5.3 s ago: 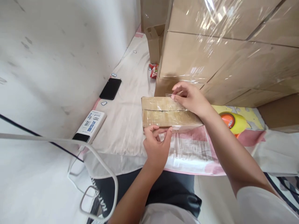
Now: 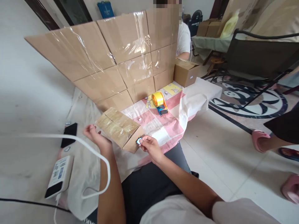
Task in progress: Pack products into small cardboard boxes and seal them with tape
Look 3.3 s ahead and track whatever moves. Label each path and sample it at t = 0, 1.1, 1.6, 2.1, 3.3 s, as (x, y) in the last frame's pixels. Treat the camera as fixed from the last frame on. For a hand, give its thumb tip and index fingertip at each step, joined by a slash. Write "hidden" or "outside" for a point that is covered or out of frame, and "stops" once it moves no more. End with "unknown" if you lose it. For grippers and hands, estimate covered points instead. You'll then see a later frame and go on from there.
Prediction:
left hand: (93, 125)/(97, 126) (107, 121)/(102, 121) (107, 122)/(102, 121) (106, 121)/(101, 121) (104, 120)/(100, 121)
right hand: (139, 139)/(142, 142) (135, 141)/(141, 131) stops

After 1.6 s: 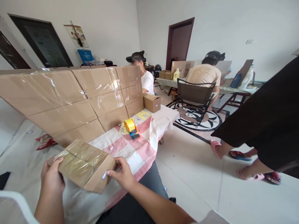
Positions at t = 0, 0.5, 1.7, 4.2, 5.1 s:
small taped cardboard box: (85, 165) (85, 165) (88, 163) (146, 98) (146, 98)
small cardboard box with torn flap: hidden hidden hidden (32, 117) outside
red snack bag: (46, 142) (46, 142) (46, 142) (33, 139) (38, 144)
small white label sticker: (105, 175) (104, 174) (105, 174) (146, 100) (146, 100)
left hand: (65, 158)/(58, 158) (64, 158)/(56, 159) (62, 156)/(55, 160) (27, 143)/(26, 145) unknown
right hand: (102, 176)/(111, 162) (104, 174)/(111, 163) (105, 173)/(111, 162) (20, 146)/(19, 137) outside

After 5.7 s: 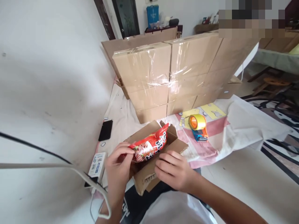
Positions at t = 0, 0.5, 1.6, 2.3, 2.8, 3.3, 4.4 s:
small cardboard box with torn flap: (154, 159) (160, 158) (155, 146) (155, 141) (155, 141) (155, 141) (152, 140)
red snack bag: (149, 145) (160, 154) hidden hidden hidden hidden hidden
tape dispenser with yellow roll: (198, 126) (198, 126) (194, 126) (204, 151) (213, 148) (209, 140) (196, 132)
right hand: (156, 169)/(156, 172) (200, 159)/(198, 139) (194, 126)/(196, 122) (216, 155)/(203, 152) (228, 140)/(222, 145) (220, 133)/(214, 137) (150, 132)/(152, 134)

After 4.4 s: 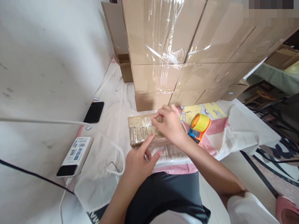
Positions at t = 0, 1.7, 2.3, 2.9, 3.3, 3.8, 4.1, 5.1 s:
small cardboard box with torn flap: (152, 129) (150, 131) (147, 129) (143, 132) (147, 131) (230, 165) (270, 133) (236, 99)
small white label sticker: hidden hidden (185, 135) (175, 135) hidden hidden hidden hidden
left hand: (158, 153)/(153, 135) (157, 167)/(161, 161) (137, 130)/(127, 118) (131, 131)/(125, 116) (132, 131)/(126, 116) (230, 142)/(222, 125) (282, 120)/(255, 106) (81, 100)/(74, 97)
right hand: (152, 119)/(153, 122) (188, 121)/(186, 121) (190, 137)/(189, 139) (176, 135)/(175, 136) (177, 146)/(173, 135) (229, 187)/(230, 172) (257, 152)/(267, 146) (180, 100)/(180, 90)

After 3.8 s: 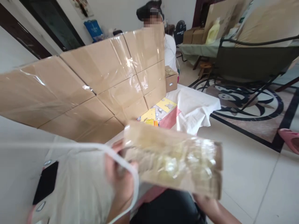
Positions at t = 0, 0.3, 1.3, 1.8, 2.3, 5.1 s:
small cardboard box with torn flap: (172, 160) (200, 104) (167, 91) (167, 91) hidden hidden
small cardboard box with notched flaps: (37, 131) (37, 131) (37, 131) (51, 123) (0, 164) (69, 186)
purple tissue pack: hidden hidden (15, 148) hidden hidden (80, 180)
left hand: (131, 159)/(122, 146) (192, 96)/(177, 92) outside unknown
right hand: (184, 179)/(182, 162) (199, 126)/(204, 116) (102, 130)/(100, 121) (51, 132)/(55, 131) (35, 168)/(46, 169) (108, 180)/(116, 188)

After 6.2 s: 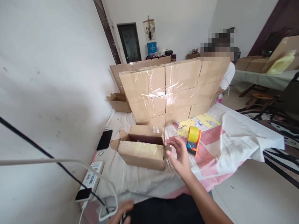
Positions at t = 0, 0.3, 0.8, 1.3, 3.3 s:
right hand: (168, 151)/(170, 141) (166, 152)/(163, 146) (172, 142)/(163, 133) (166, 137)/(158, 135) unknown

